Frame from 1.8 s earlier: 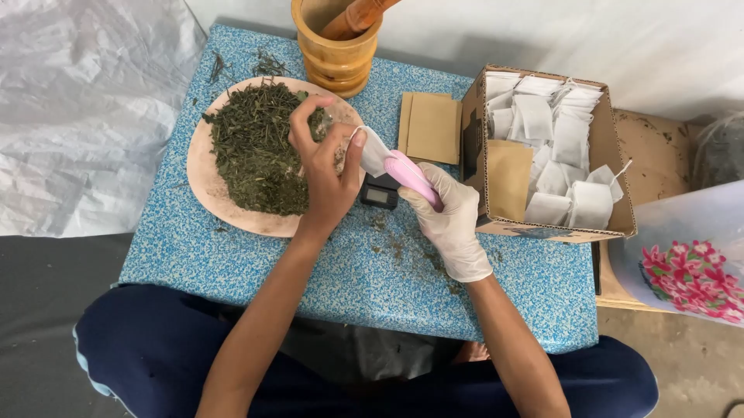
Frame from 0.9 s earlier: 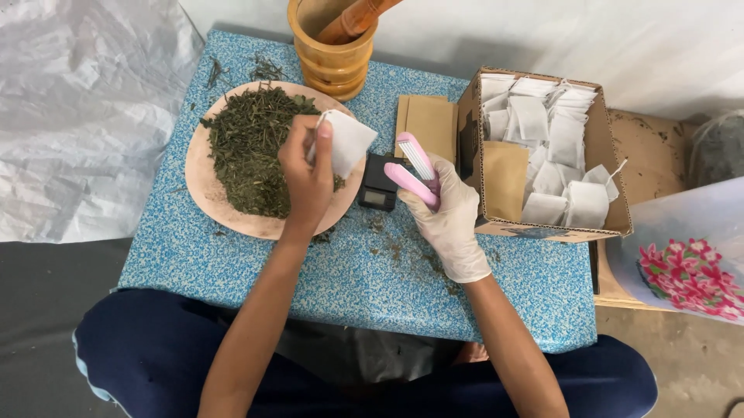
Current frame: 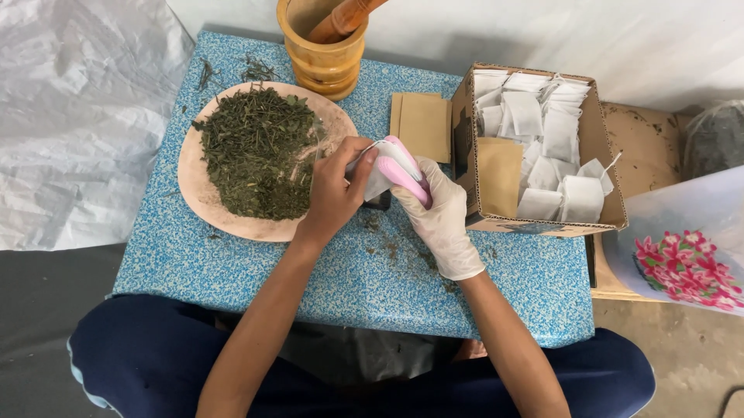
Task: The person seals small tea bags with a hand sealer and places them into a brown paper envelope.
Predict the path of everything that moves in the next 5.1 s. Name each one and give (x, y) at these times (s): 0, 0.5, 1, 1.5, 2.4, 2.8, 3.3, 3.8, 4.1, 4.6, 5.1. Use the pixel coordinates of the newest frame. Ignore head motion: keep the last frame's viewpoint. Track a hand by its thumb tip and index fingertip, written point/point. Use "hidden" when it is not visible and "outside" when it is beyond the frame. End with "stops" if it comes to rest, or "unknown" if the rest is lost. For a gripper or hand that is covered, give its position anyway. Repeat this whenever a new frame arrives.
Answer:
white tea bag: (375, 174) (376, 177) (379, 177) (380, 173) (377, 165) (374, 164) (371, 163) (368, 162) (368, 160) (364, 158) (361, 156)
left hand: (373, 150)/(379, 156) (374, 152)/(382, 156) (376, 154)/(383, 158) (376, 152)/(383, 155) (372, 146)/(370, 157) (370, 145)/(367, 157) (366, 143)/(362, 156) (362, 141)/(360, 154) (361, 140)/(359, 153) (358, 138)/(355, 152) (355, 136)/(352, 151)

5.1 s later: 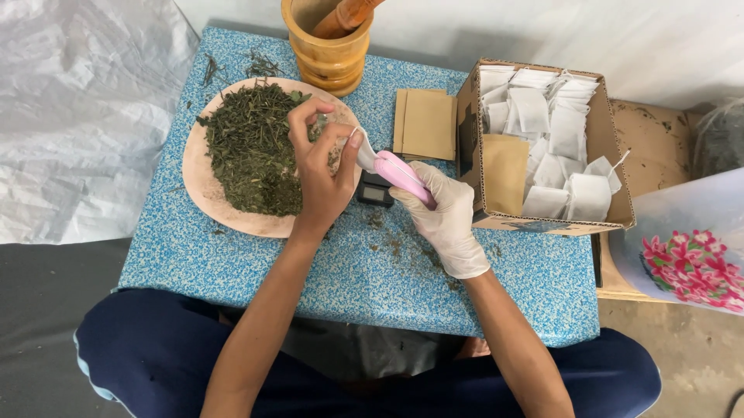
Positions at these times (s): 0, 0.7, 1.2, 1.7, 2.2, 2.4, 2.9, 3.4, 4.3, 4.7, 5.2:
white tea bag: (365, 152) (361, 149) (358, 146) (333, 123) (363, 143) (376, 153) (378, 167) (382, 170) (382, 171) (381, 171) (382, 163)
left hand: (359, 132)/(356, 147) (352, 130)/(349, 145) (344, 127)/(342, 140) (312, 118)/(314, 128) (344, 130)/(346, 129) (364, 134)/(362, 135) (380, 143)/(379, 143) (381, 147)/(384, 146) (386, 151)/(387, 150) (383, 146)/(376, 154) (381, 143)/(377, 154)
right hand: (383, 186)/(399, 169) (383, 189)/(399, 173) (384, 190)/(400, 173) (390, 188)/(407, 171) (388, 186)/(413, 161) (385, 185)/(411, 162) (388, 185)/(410, 166) (397, 178)/(414, 166) (395, 178)/(412, 169) stops

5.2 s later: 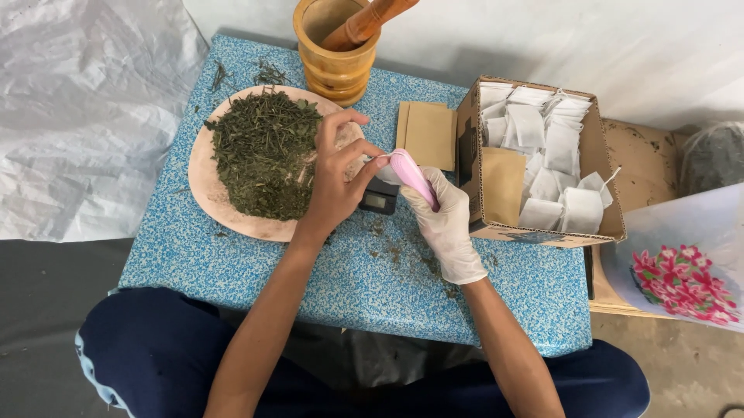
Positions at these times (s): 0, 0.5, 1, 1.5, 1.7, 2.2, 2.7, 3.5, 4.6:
white tea bag: (386, 172) (385, 171) (383, 170) (379, 167) (378, 167) (375, 163) (371, 160) (366, 156) (366, 146)
left hand: (386, 152)/(381, 162) (385, 150)/(377, 161) (383, 149)/(373, 160) (376, 146)/(369, 157) (376, 145)/(367, 157) (372, 144)/(361, 156) (368, 142)/(357, 154) (361, 137)/(348, 150) (353, 135)/(354, 139)
right hand: (400, 187)/(412, 182) (400, 187)/(410, 180) (397, 190)/(409, 179) (395, 190)/(406, 181) (395, 190)/(406, 182) (392, 193)/(403, 182) (390, 194)/(401, 185) (387, 197)/(399, 187) (414, 185)/(418, 177)

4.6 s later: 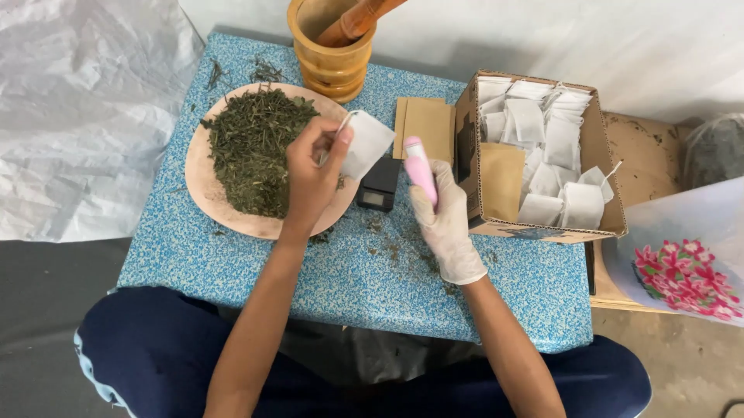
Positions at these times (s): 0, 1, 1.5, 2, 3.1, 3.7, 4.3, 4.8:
white tea bag: (363, 143) (392, 185) (401, 187) (396, 168) (387, 172) (384, 182) (385, 184) (387, 178)
pink hand sealer: (420, 171) (444, 170) (459, 170) (456, 164) (412, 179) stops
left hand: (349, 131)/(350, 136) (397, 169)/(398, 171) (401, 191)/(401, 188) (385, 170)/(384, 171) (388, 156)/(389, 152) (389, 163)/(393, 157) stops
right hand: (412, 182)/(416, 173) (408, 175)/(423, 166) (422, 168)/(433, 166) (419, 171)/(436, 161) (390, 185)/(406, 165) (391, 184)/(407, 168) stops

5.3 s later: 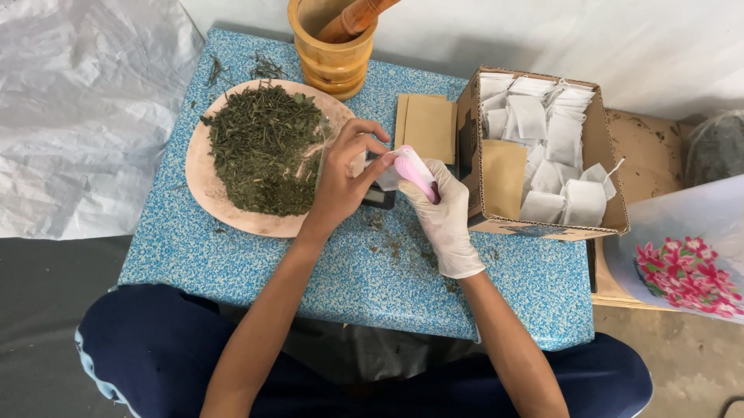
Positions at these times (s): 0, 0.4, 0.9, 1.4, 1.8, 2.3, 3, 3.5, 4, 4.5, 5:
pink hand sealer: (416, 173) (417, 173) (416, 175) (414, 176) (411, 176) (411, 177) (410, 178) (409, 178) (411, 181) (406, 181) (404, 182)
left hand: (394, 153)/(388, 160) (395, 156)/(389, 162) (396, 158)/(391, 164) (393, 159)/(386, 165) (391, 160)/(381, 166) (388, 156)/(376, 166) (385, 152)/(374, 161) (383, 151)/(372, 160) (378, 148)/(367, 158) (387, 155)/(383, 161) (384, 150)/(376, 159)
right hand: (395, 183)/(409, 174) (394, 181)/(410, 171) (396, 180)/(409, 171) (390, 182)/(403, 171) (388, 180)/(400, 174) (389, 180)/(399, 176) (390, 182)/(400, 178) stops

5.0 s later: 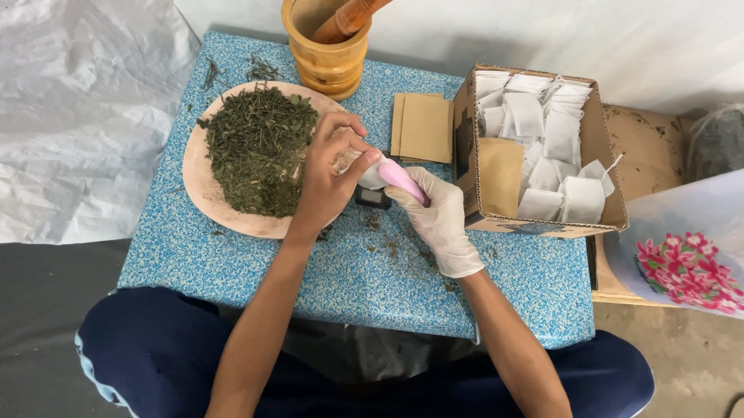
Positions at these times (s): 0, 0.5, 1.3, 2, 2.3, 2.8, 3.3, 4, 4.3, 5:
white tea bag: (371, 174) (367, 173) (369, 168) (368, 164) (367, 162) (366, 158) (367, 153) (375, 168) stops
pink hand sealer: (401, 181) (399, 183) (404, 181) (403, 184) (404, 182) (404, 180) (424, 167) (408, 183) stops
left hand: (379, 149)/(371, 158) (373, 145)/(363, 154) (381, 156)/(369, 164) (373, 148)/(360, 157) (371, 146)/(358, 156) (368, 141)/(352, 156) (366, 141)/(358, 153) (381, 151)/(375, 150) (381, 153)/(376, 153) (383, 152)/(379, 156)
right hand: (381, 188)/(392, 180) (375, 189)/(387, 179) (382, 188)/(394, 180) (382, 189)/(393, 184) (383, 189)/(394, 182) (385, 187)/(399, 176) (412, 175)/(420, 165) (388, 192)/(398, 171) (392, 192)/(401, 170) (388, 194)/(398, 164)

